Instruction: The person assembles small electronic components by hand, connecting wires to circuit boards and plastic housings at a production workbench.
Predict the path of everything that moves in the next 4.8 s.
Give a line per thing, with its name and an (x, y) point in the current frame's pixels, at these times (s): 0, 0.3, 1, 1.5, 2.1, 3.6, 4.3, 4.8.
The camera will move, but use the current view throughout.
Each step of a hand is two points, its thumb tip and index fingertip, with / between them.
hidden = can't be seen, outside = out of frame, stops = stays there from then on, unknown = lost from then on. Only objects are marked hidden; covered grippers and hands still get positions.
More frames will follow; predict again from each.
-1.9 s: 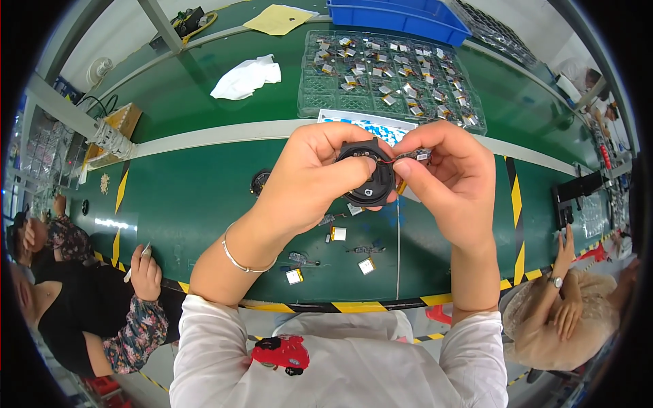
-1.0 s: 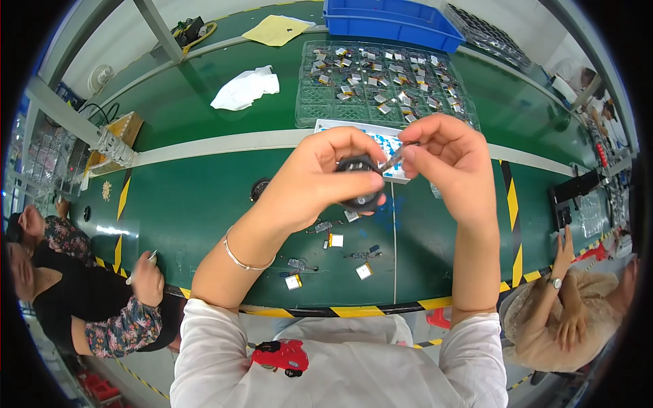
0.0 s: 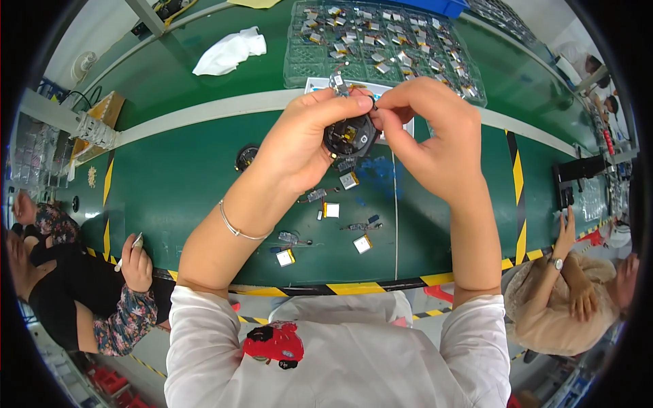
round black watch housing: (350, 134) (351, 142) (363, 156) (378, 179) (405, 172) (414, 181) (408, 179) (403, 175)
wired circuit board with battery: (339, 85) (355, 98) (366, 111) (389, 135) (425, 131) (441, 155) (432, 143) (419, 136)
left hand: (361, 95)/(370, 96) (373, 117)/(376, 115) (388, 125)/(387, 127) (405, 150)/(404, 154) (400, 177)/(426, 140) (411, 202)/(427, 162) (418, 175)/(422, 158) (410, 156)/(421, 163)
right hand: (389, 110)/(387, 101) (418, 122)/(418, 116) (414, 165)/(405, 160) (411, 174)/(419, 162) (442, 165)/(450, 153) (429, 178)/(438, 172) (428, 188)/(441, 175) (430, 179)/(431, 170)

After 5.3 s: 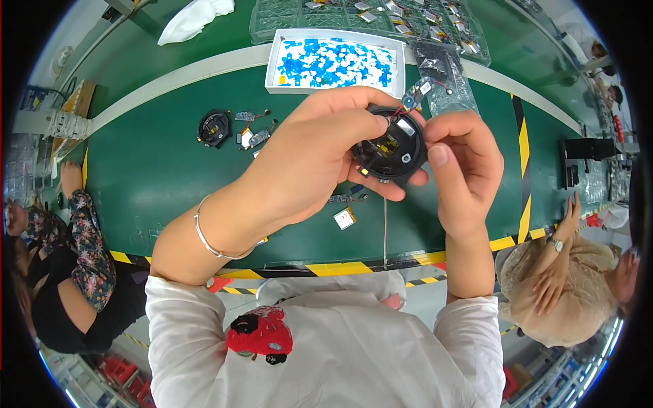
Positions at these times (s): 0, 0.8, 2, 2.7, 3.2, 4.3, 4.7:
round black watch housing: (390, 146) (402, 158) (539, 163) hidden hidden hidden hidden
wired circuit board with battery: (416, 94) (454, 146) hidden hidden hidden hidden hidden
round black watch housing: (214, 129) (214, 129) hidden (208, 177) (289, 152) (289, 164) (289, 175)
wired circuit board with battery: (246, 116) (246, 116) (255, 104) (381, 128) (364, 154) (341, 136) (334, 148)
left hand: (384, 115)/(415, 121) (388, 150)/(429, 139) (252, 95)/(249, 99) (209, 174)/(198, 149) (295, 141)/(309, 123) (302, 150)/(317, 144) (299, 161)/(312, 157)
right hand: (428, 147)/(429, 136) (423, 176)/(442, 154) (331, 145)/(339, 96) (370, 133)/(371, 120) (347, 164)/(350, 149) (327, 157)/(331, 140) (324, 165)/(326, 149)

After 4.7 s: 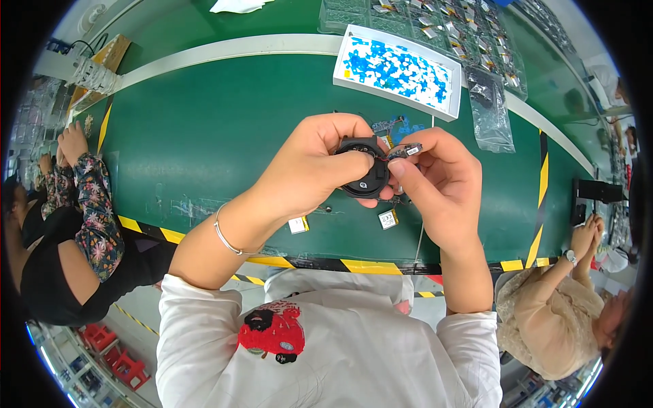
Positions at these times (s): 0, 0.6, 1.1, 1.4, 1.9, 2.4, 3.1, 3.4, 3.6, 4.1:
round black watch housing: (361, 168) (363, 172) (372, 177) (364, 183) (366, 176) (358, 175) (359, 184) (374, 168) (376, 165) (380, 170)
wired circuit board with battery: (405, 151) (404, 152) (416, 144) (411, 154) (364, 129) (362, 126) (364, 130) (392, 123) (401, 148) (411, 142)
left hand: (368, 157)/(380, 156) (366, 154)/(378, 157) (365, 159)/(396, 156) (376, 168)/(390, 165) (381, 148)/(390, 147) (377, 149)/(380, 147) (377, 145)/(379, 151) (371, 150)/(390, 140) (371, 155)/(390, 131) (378, 171)/(401, 137)
right hand: (394, 165)/(401, 150) (415, 161)/(408, 143) (427, 158)/(418, 149) (433, 162)/(428, 155) (394, 170)/(404, 163) (446, 127)/(445, 126) (389, 170)/(394, 157) (407, 160)/(415, 151) (400, 170)/(408, 156) (400, 164)/(406, 155)

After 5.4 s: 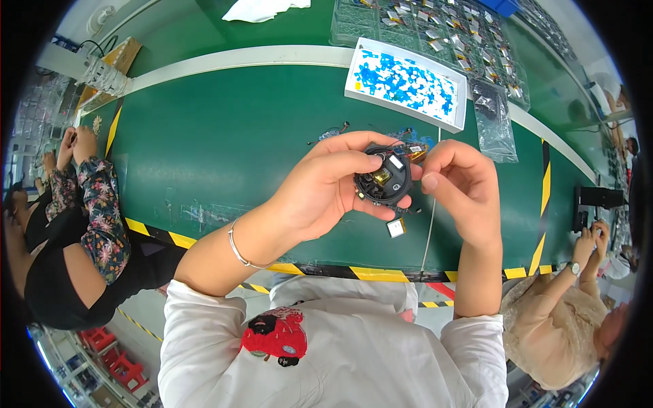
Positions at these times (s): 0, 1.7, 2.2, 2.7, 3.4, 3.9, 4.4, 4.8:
round black watch housing: (384, 175) hidden (609, 143) hidden hidden hidden hidden hidden
wired circuit board with battery: hidden hidden hidden hidden hidden outside (372, 108) (369, 117)
left hand: (380, 156)/(406, 145) (590, 142)/(604, 111) unknown
right hand: (424, 178)/(431, 178) (496, 349)/(540, 297) unknown

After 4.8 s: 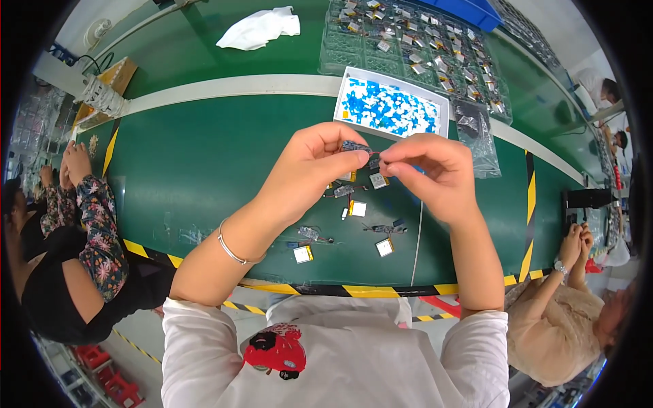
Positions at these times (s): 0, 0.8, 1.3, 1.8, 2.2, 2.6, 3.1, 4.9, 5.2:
wired circuit board with battery: (356, 149) (358, 174) (360, 175) (269, 155) (274, 146) stops
wired circuit board with battery: (384, 46) (384, 46) (384, 46) (384, 46) (384, 46) (384, 46) (362, 39) (356, 158) (356, 156)
left hand: (363, 155)/(366, 152) (364, 157)/(370, 165) (363, 162)/(366, 168) (279, 150)/(277, 132) (284, 112)/(273, 106) (333, 131)/(330, 120) (318, 131)/(315, 129) (354, 161)/(357, 160) (350, 160)/(352, 157)
right hand: (392, 170)/(386, 150) (393, 150)/(392, 140) (402, 143)/(407, 141) (393, 32)/(390, 28) (398, 33)/(395, 29) (422, 64)/(421, 60) (365, 41)/(379, 41) (373, 147)/(369, 140) (364, 144)/(361, 138)

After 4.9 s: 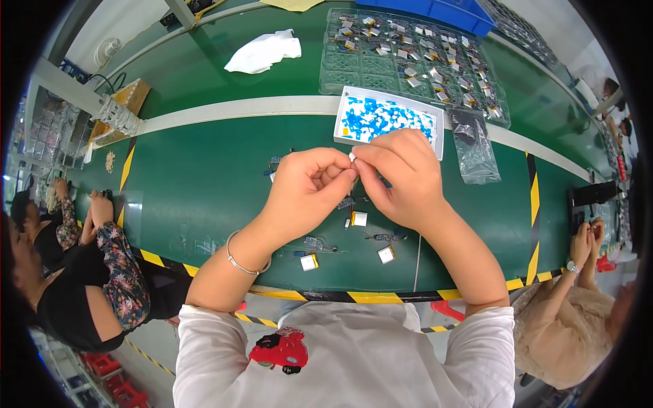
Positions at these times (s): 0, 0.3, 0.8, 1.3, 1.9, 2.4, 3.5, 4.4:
wired circuit board with battery: (347, 171) (349, 170) (353, 180) (352, 175) (355, 180) (354, 173) (383, 216) (417, 202)
clear plastic bag of black parts: (474, 146) (474, 146) (474, 146) (474, 146) (479, 137) (472, 129) (471, 142) (471, 142)
left hand: (352, 174)/(355, 174) (348, 174)/(350, 171) (351, 177)/(353, 175) (352, 173)/(359, 169) (354, 175)/(360, 170) (352, 174)/(360, 165) (378, 208)/(387, 204) (373, 195)/(386, 197)
right hand: (367, 161)/(362, 154) (360, 158)/(357, 153) (381, 145)/(381, 140) (493, 161)/(496, 161) (488, 155)/(486, 144) (481, 150)/(481, 144) (391, 207)/(387, 195) (423, 203)/(426, 193)

